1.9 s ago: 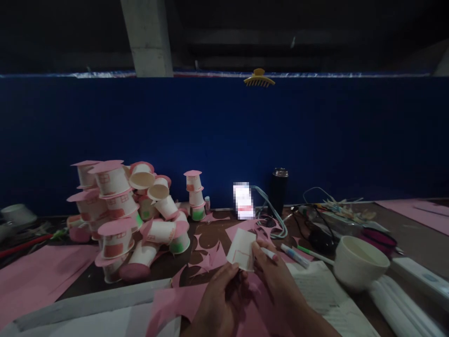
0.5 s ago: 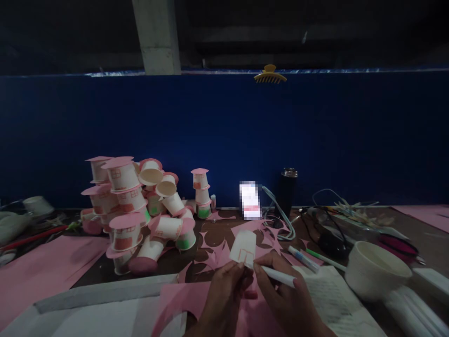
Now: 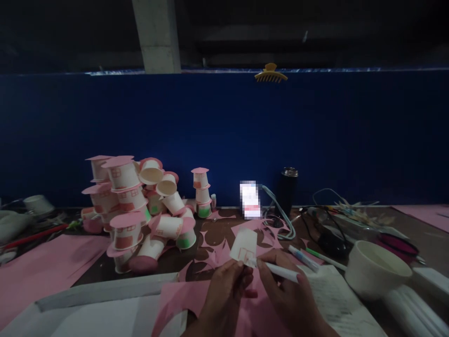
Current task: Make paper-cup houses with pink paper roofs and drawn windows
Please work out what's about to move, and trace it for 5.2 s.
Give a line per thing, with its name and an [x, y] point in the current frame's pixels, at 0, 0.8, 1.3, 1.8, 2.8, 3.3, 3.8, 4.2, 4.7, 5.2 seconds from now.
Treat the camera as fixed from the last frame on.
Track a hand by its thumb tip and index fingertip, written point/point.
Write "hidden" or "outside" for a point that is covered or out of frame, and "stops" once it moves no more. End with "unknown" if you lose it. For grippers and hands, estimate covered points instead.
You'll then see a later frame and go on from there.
left hand: [246, 260]/[247, 267] [241, 259]/[242, 264] [240, 260]/[242, 264] [246, 261]/[248, 268] [253, 266]/[254, 276] [256, 265]/[254, 276] [255, 265]/[255, 274] [254, 264]/[255, 271] [250, 261]/[254, 270] [246, 260]/[249, 269]

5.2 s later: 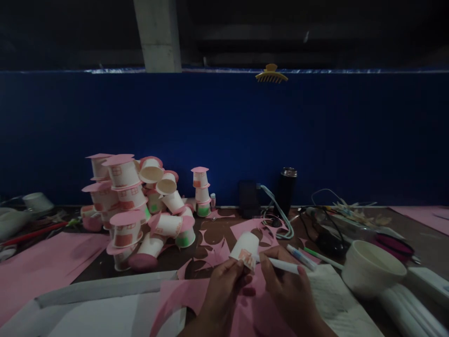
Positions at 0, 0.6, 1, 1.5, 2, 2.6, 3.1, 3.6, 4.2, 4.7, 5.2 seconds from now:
small white paper cup: [245, 249] [248, 249] [249, 249] [246, 249] [244, 247] [245, 245] [244, 247] [240, 244] [233, 242] [237, 243] [237, 243]
white marker with pink end: [279, 264] [276, 267] [279, 265] [280, 265] [277, 266] [275, 264] [280, 263] [284, 255] [253, 207] [251, 203] [258, 198]
left hand: [245, 258]/[248, 267] [247, 259]/[252, 270] [247, 260]/[253, 269] [244, 258]/[249, 264] [241, 257]/[244, 262] [242, 257]/[246, 264] [242, 256]/[246, 263] [239, 254]/[241, 259] stops
right hand: [266, 257]/[259, 263] [258, 258]/[257, 269] [262, 256]/[259, 267] [266, 255]/[263, 267] [262, 259]/[257, 267] [262, 255]/[262, 267] [262, 255]/[261, 263] [271, 246]/[266, 244] [257, 225]/[250, 215] [255, 220]/[250, 210] [266, 218]/[253, 203]

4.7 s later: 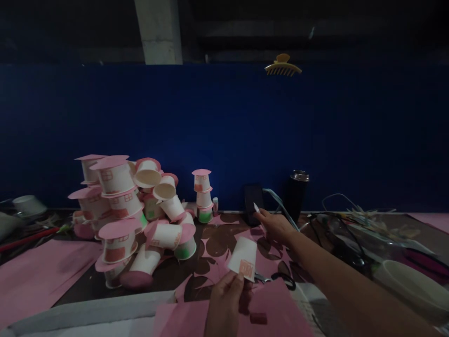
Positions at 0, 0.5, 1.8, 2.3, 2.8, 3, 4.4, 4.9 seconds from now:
small white paper cup: [243, 258] [244, 258] [246, 258] [247, 260] [248, 261] [248, 263] [250, 265] [255, 269]
white marker with pink end: [257, 209] [265, 204] hidden [282, 281] [285, 279] [287, 278] [291, 277] [291, 279]
left hand: [243, 271]/[249, 283] [244, 270]/[249, 279] [242, 272]/[244, 272] [243, 273]/[246, 274] [244, 273]/[247, 277] [245, 273]/[249, 278] [250, 276]/[252, 281] [258, 282]/[259, 294]
right hand: [261, 228]/[256, 217] [274, 227]/[260, 210] unknown

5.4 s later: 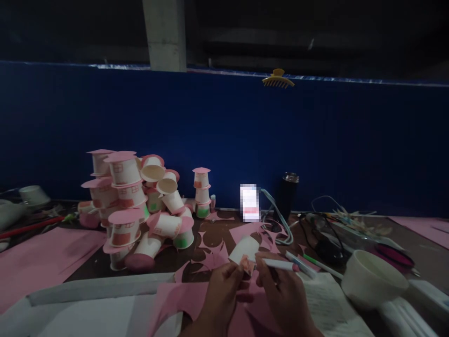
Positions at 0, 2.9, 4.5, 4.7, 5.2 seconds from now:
small white paper cup: [244, 252] [241, 241] [242, 256] stops
white marker with pink end: [275, 263] [273, 274] [280, 260] [293, 265] [287, 270]
left hand: [246, 263]/[248, 274] [239, 257]/[241, 260] [235, 258]/[240, 261] [237, 258]/[242, 264] [243, 264]/[247, 268]
right hand: [260, 263]/[254, 263] [264, 270]/[255, 261] [276, 250]/[273, 240] [279, 257]/[275, 242] [271, 266]/[266, 253]

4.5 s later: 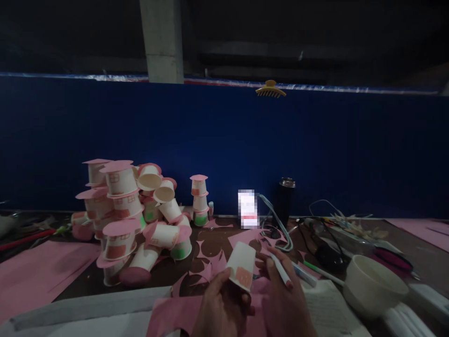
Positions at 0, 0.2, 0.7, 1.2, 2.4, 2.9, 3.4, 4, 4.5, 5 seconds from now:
white marker with pink end: [279, 269] [292, 273] [286, 279] [287, 278] [286, 277] [285, 278] [283, 280] [279, 282] [292, 278] [288, 278]
left hand: [234, 268]/[239, 271] [235, 268]/[241, 274] [242, 273]/[247, 278] [243, 274]/[249, 282] [244, 276]/[248, 282] stops
right hand: [275, 258]/[271, 247] [278, 265]/[273, 250] [270, 275]/[265, 262] [270, 274]/[265, 262] [270, 273]/[264, 265] [269, 274]/[262, 266] [268, 276]/[262, 267] [265, 280]/[258, 271] [275, 272]/[270, 263] [271, 273]/[266, 264]

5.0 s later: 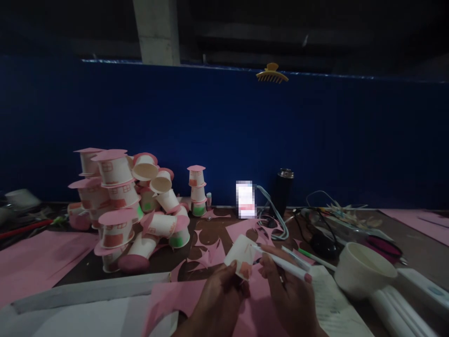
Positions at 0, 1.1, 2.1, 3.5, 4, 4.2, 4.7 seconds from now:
white marker with pink end: [283, 264] [284, 261] [283, 260] [278, 264] [273, 269] [271, 268] [275, 268]
right hand: [267, 259]/[262, 251] [267, 257]/[262, 251] [267, 257]/[263, 251] [261, 262]/[256, 254] stops

